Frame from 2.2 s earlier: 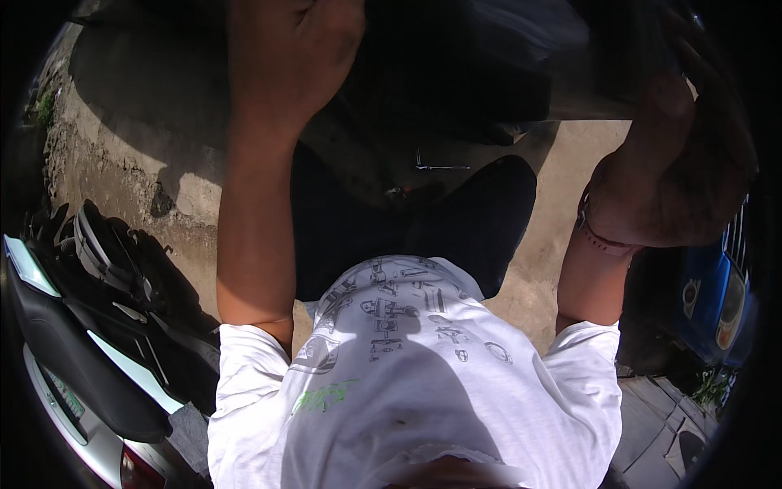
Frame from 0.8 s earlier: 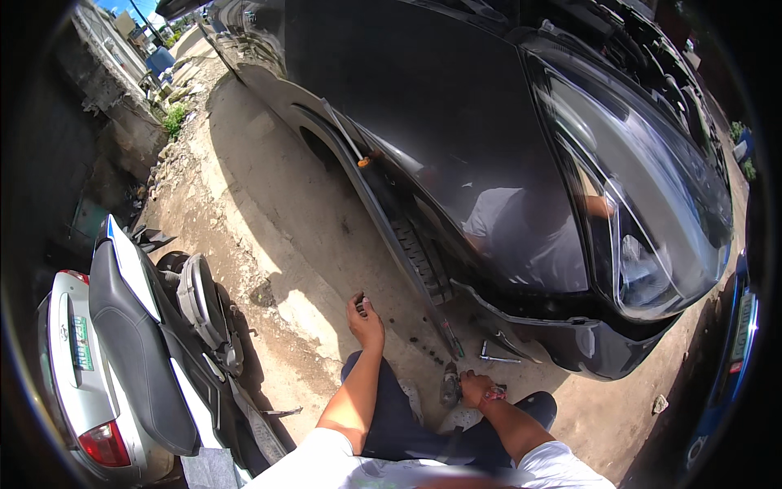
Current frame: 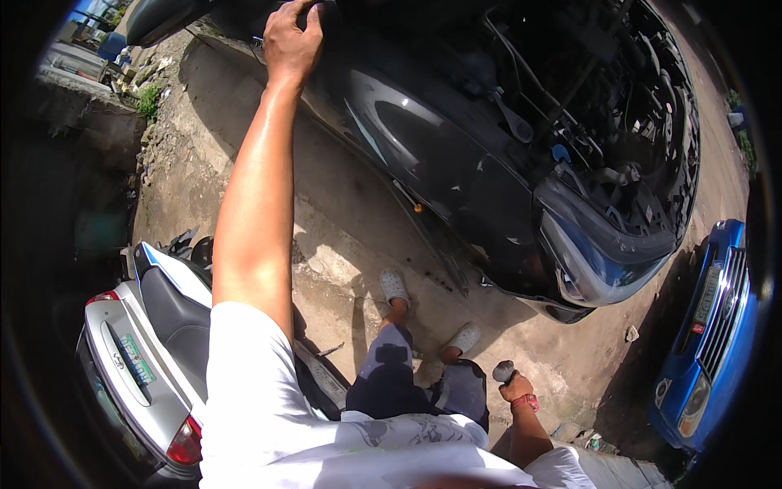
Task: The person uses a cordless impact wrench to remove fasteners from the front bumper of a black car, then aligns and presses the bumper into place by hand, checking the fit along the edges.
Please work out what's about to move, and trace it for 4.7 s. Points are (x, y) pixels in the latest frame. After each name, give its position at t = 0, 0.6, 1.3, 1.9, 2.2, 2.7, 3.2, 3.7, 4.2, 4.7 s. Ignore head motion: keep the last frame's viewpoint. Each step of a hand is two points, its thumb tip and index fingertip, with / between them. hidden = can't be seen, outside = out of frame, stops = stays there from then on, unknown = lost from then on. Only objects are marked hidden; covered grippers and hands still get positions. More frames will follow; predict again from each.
grey and orange cordless drill: (503, 373) (462, 380) (459, 387) (502, 401) (525, 407) (516, 390) (515, 352) (528, 364) (550, 375) (539, 357)
left hand: (321, 5)/outside outside (357, 2)/outside (474, 331)/(475, 320) (504, 348)/(507, 341) (500, 338)/(502, 333) (509, 309)/(511, 304) (512, 321)/(512, 310) (524, 309)/(527, 295) (523, 320)/(530, 298)
right hand: (502, 386)/(511, 377) (453, 393)/(469, 385) (450, 401)/(466, 394) (491, 411)/(506, 391) (512, 414)/(523, 394) (507, 396)/(517, 381) (500, 356)/(514, 340) (514, 371)/(519, 354) (525, 390)/(535, 366) (531, 354)/(548, 335)

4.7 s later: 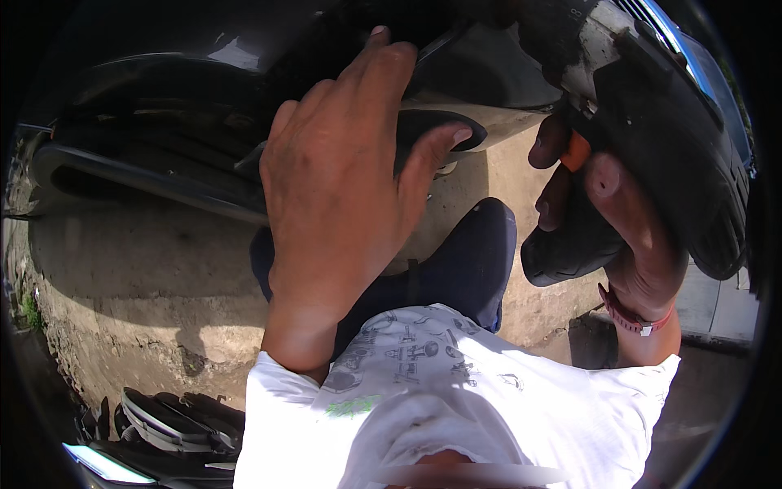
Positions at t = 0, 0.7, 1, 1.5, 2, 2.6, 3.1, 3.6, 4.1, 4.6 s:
grey and orange cordless drill: (635, 122) (646, 132) (653, 109) (626, 101) (661, 90) (679, 133) (676, 136) (671, 138) (661, 124) (639, 104)
black car front bumper: (470, 79) (486, 80) (484, 83) (480, 101) (491, 85) (471, 68) (478, 80) (467, 89) (448, 68) (448, 68)
left hand: (458, 133)/(402, 47) (464, 139)/(411, 62) (458, 139)/(402, 60) (448, 140)/(410, 83) (442, 136)/(402, 81) (430, 124)/(360, 46) (428, 151)/(363, 57) (411, 139)/(334, 72) (311, 8)/outside unknown
right hand: (590, 162)/(558, 92) (573, 163)/(573, 101) (577, 152)/(584, 84) (574, 146)/(573, 111) (597, 142)/(606, 66) (623, 168)/(611, 115) (649, 189)/(629, 117) (646, 199)/(624, 117) (627, 186)/(603, 109) (615, 169)/(585, 92)

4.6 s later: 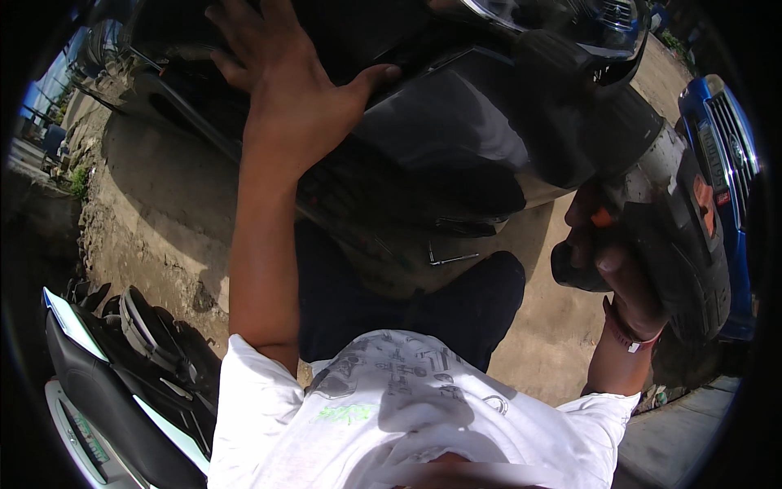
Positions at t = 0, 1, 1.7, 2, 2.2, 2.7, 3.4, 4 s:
grey and orange cordless drill: (660, 202) (652, 205) (676, 233) (682, 236) (680, 239) (683, 243) (684, 225) (696, 228)
black car front bumper: (464, 128) (464, 128) (498, 131) (535, 162) (532, 161) (531, 162) (539, 166) (547, 157)
left hand: (371, 73)/outside (396, 51)/outside (454, 134)/(412, 75) (507, 215)/(461, 109) (504, 217)/(462, 111) (505, 218)/(457, 112) (511, 217)/(458, 112) (509, 208)/(464, 106)
right hand: (608, 268)/(607, 180) (595, 260)/(598, 177) (621, 271)/(638, 183) (625, 287)/(641, 184) (617, 289)/(645, 185) (616, 281)/(645, 189) (646, 269)/(650, 182) (669, 287)/(665, 204)

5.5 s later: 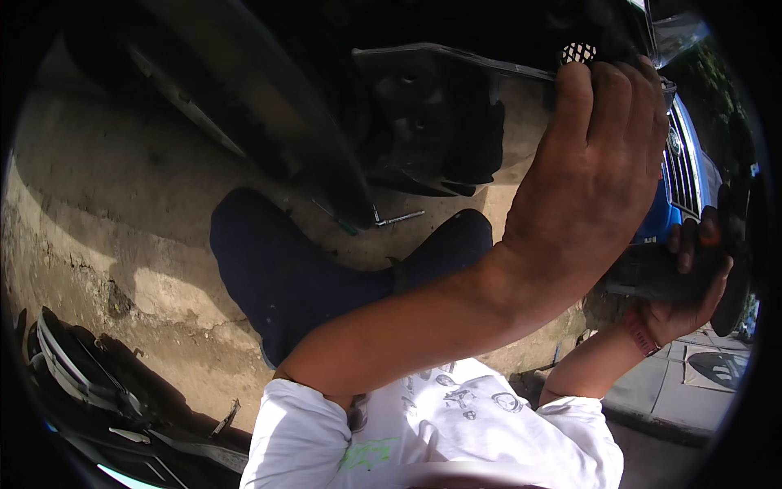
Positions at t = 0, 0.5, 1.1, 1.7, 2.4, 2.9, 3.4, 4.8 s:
grey and orange cordless drill: (721, 251) (720, 250) (522, 285) (378, 249) stops
chrome ratchet wrench: (398, 218) (398, 218) (398, 218) (398, 218) (396, 214) (428, 230) (693, 134) (592, 40)
black car front bumper: (501, 116) (448, 108) (497, 132) (497, 132) (473, 71) (507, 88) (567, 136) (592, 145)
left hand: (623, 147)/(619, 72) (609, 104)/(616, 42) (512, 25)/outside (592, 76)/outside (559, 102)/outside (545, 120)/(547, 13) (588, 187)/(597, 94) (585, 204)/(605, 103)
right hand: (724, 274)/(720, 221) (707, 271)/(701, 220) (493, 313)/(486, 275) (378, 251)/(370, 235) (381, 228)/(377, 219) (429, 241)/(421, 226) (726, 176)/(727, 132) (634, 55)/(646, 32)

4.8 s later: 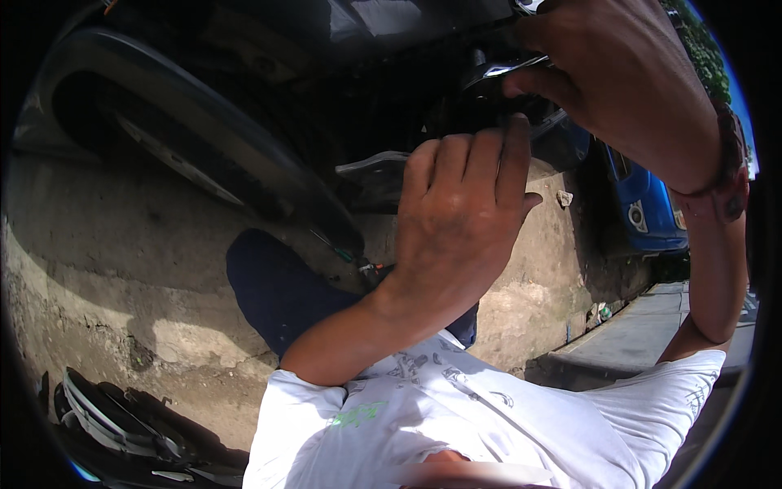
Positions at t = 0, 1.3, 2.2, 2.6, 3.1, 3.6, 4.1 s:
chrome ratchet wrench: (507, 68) (526, 74) (532, 79) (531, 83) (547, 89) (526, 75) (559, 99)
black car front bumper: (544, 141) (521, 146) (516, 135) (513, 135) (506, 133) (511, 124) (496, 133)
left hand: (523, 204)/(518, 125) (510, 190)/(505, 113) (513, 192)/(505, 114) (516, 193)/(507, 117) (528, 193)/(501, 113) (528, 192)/(504, 114) (524, 187)/(501, 111)
right hand: (539, 76)/(549, 49) (572, 90)/(581, 62) (569, 89)/(587, 69) (565, 100)/(585, 82) (571, 93)/(596, 81) (571, 66)/(599, 43) (571, 106)/(597, 85)

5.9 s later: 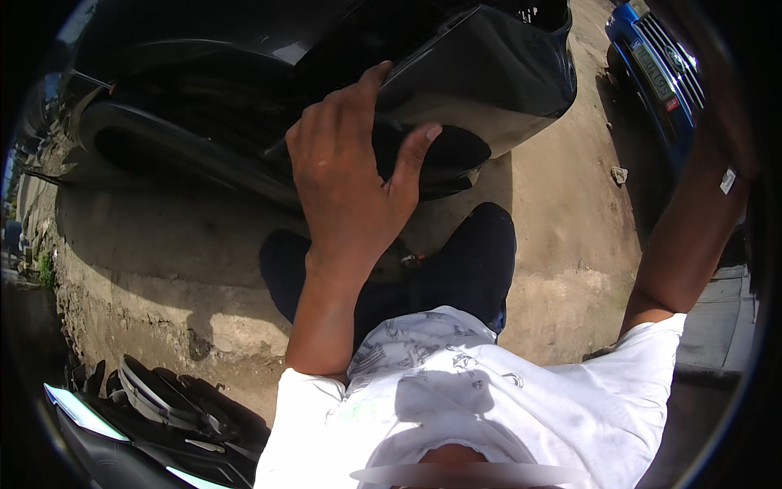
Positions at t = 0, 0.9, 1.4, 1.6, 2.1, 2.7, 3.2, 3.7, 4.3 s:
black car front bumper: (483, 86) (476, 92) (492, 102) (489, 101) (476, 99) (470, 86) (467, 92) (438, 96) (436, 78)
left hand: (434, 131)/(385, 73) (440, 131)/(386, 79) (450, 132)/(398, 87) (444, 126)/(395, 84) (437, 126)/(393, 77) (428, 118)/(387, 69) (428, 120)/(386, 71) (334, 97)/(310, 80) (323, 59)/outside

